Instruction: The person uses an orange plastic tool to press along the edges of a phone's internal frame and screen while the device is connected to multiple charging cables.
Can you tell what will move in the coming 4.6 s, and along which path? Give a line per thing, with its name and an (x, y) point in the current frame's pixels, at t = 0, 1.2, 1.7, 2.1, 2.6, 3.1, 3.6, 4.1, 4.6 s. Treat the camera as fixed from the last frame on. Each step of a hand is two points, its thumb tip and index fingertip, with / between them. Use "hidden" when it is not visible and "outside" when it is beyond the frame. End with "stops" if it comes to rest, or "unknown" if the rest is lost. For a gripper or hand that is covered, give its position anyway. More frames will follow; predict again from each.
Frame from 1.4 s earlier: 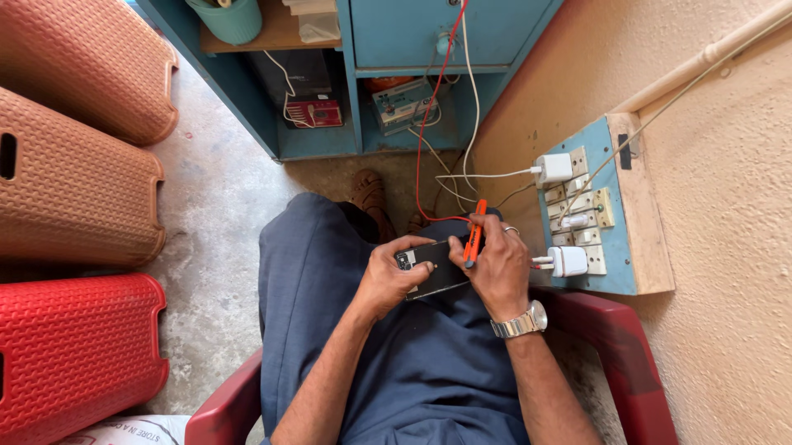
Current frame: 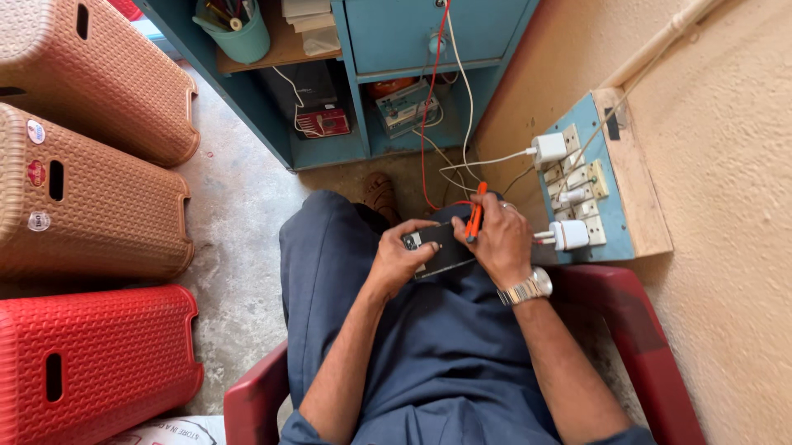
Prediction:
orange plastic tool: (476, 213) (483, 223) (482, 225) (481, 221) (478, 220) (479, 268) (461, 282) (469, 279) (500, 267)
left hand: (441, 241)/(443, 221) (448, 254)/(450, 230) (448, 255)/(447, 232) (447, 256)/(446, 233) (445, 255)/(445, 234) (441, 252)/(445, 230) (435, 263)/(439, 238) (433, 265)/(437, 239) (429, 265)/(435, 241)
right hand: (451, 212)/(474, 192) (456, 222)/(474, 201) (445, 234)/(480, 204) (454, 224)/(477, 199) (450, 229)/(477, 203) (470, 261)/(467, 245) (450, 276)/(449, 259) (458, 274)/(459, 257) (493, 256)/(495, 242)

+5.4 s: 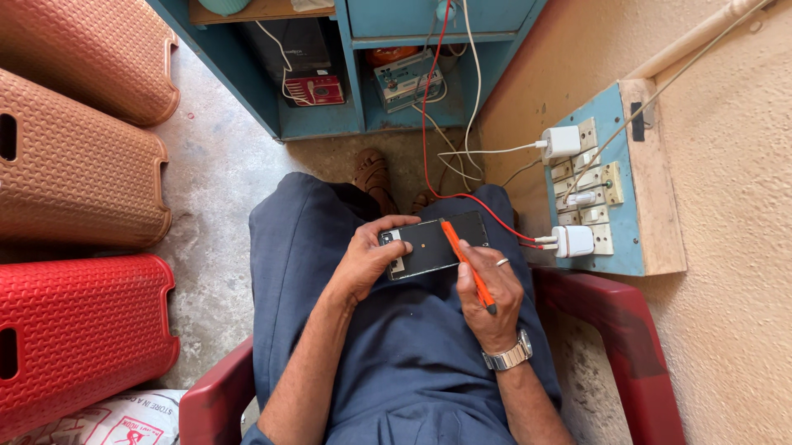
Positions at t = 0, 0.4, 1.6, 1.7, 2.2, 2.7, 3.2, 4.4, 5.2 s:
orange plastic tool: (469, 266) (458, 268) (445, 269) (468, 262) (432, 274) (466, 263) (473, 262) (490, 259) (486, 259)
right hand: (465, 263)/(464, 241) (451, 264)/(450, 242) (443, 265)/(444, 244) (464, 258)/(466, 236) (427, 270)/(427, 249) (462, 261)/(462, 239) (469, 257)/(471, 237) (485, 255)/(489, 235) (482, 255)/(485, 233)

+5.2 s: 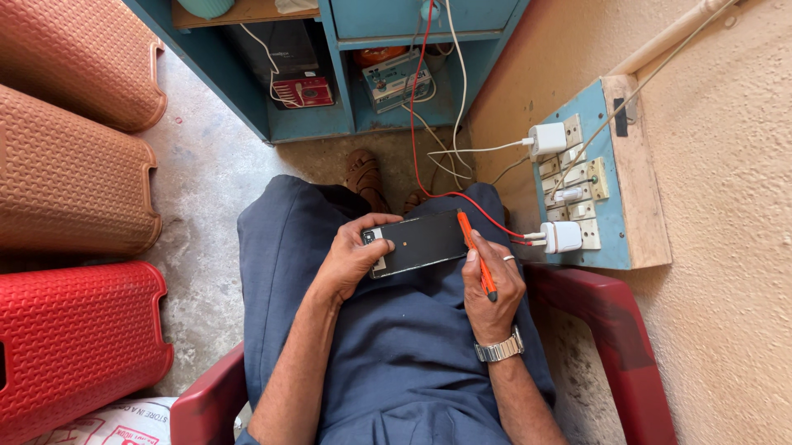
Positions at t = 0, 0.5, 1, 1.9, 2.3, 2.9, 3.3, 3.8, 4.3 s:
orange plastic tool: (478, 256) (471, 256) (466, 258) (467, 259) (464, 257) (465, 258) (463, 257) stops
right hand: (473, 252)/(476, 231) (468, 253)/(470, 233) (461, 256)/(462, 235) (462, 256)/(462, 235) (459, 255)/(460, 234) (462, 255)/(462, 234) (460, 255)/(459, 233) stops

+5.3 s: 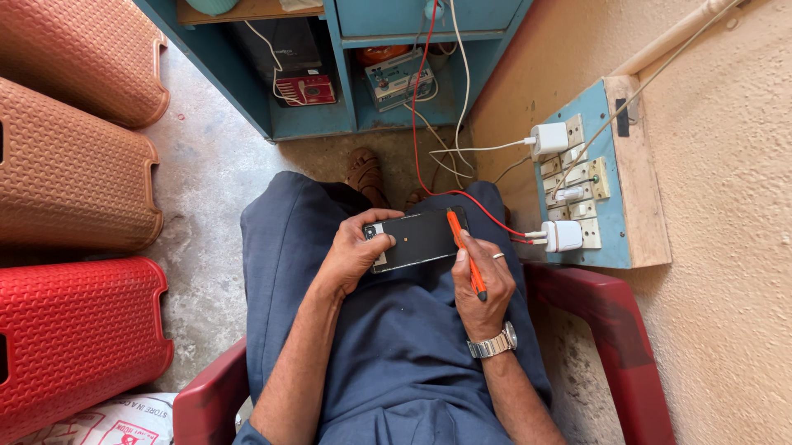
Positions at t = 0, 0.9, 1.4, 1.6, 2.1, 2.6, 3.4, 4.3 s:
orange plastic tool: (468, 255) (482, 211) (478, 205) (476, 203) (475, 203) stops
right hand: (464, 252)/(465, 231) (440, 225)/(467, 203) (457, 207)/(469, 196) (449, 211)/(467, 198) (452, 207)/(466, 200) (455, 207)/(468, 197) (459, 203)/(467, 196) (466, 206)/(468, 192)

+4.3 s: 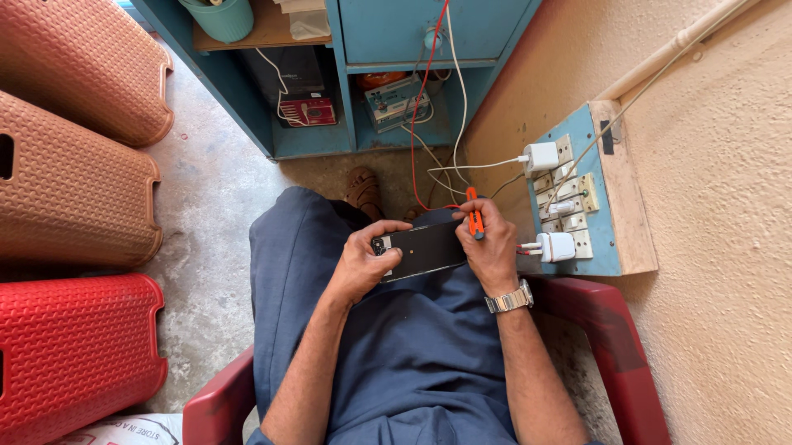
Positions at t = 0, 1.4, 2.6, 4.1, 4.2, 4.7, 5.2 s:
orange plastic tool: (475, 213) (478, 211) (482, 206) (450, 269) (439, 271) (430, 264) (411, 273)
left hand: (397, 254)/(410, 231) (394, 253)/(406, 230) (393, 249)/(402, 228) (394, 248)/(402, 226) (395, 249)/(401, 225) (390, 253)/(392, 224) (389, 255)/(394, 225)
right hand: (464, 221)/(465, 207) (466, 218)/(471, 206) (467, 213)/(473, 201) (444, 266)/(444, 244) (433, 269)/(434, 248) (424, 263)/(423, 241) (402, 271)/(400, 249)

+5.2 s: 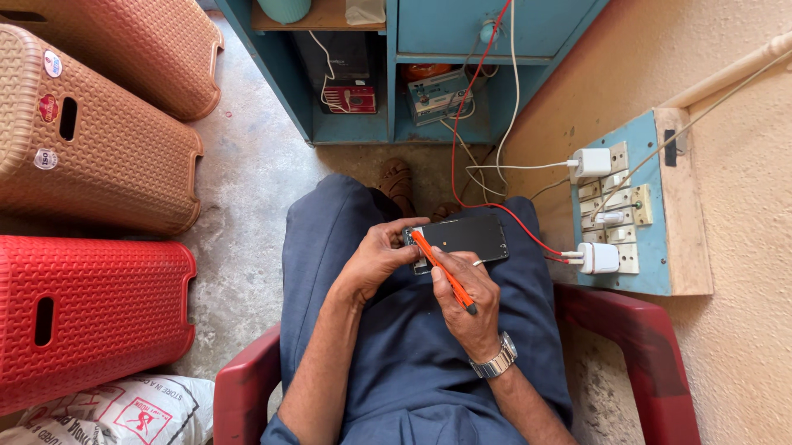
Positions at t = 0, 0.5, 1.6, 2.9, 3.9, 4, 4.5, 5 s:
orange plastic tool: (444, 272) (443, 272) (493, 265) (474, 271) (508, 262) (507, 263) (476, 271) (475, 269)
right hand: (436, 269)/(436, 247) (436, 270)/(435, 248) (488, 261)/(490, 243) (468, 268)/(472, 247) (503, 257)/(507, 240) (503, 258)/(507, 241) (470, 268)/(475, 248) (469, 266)/(472, 245)

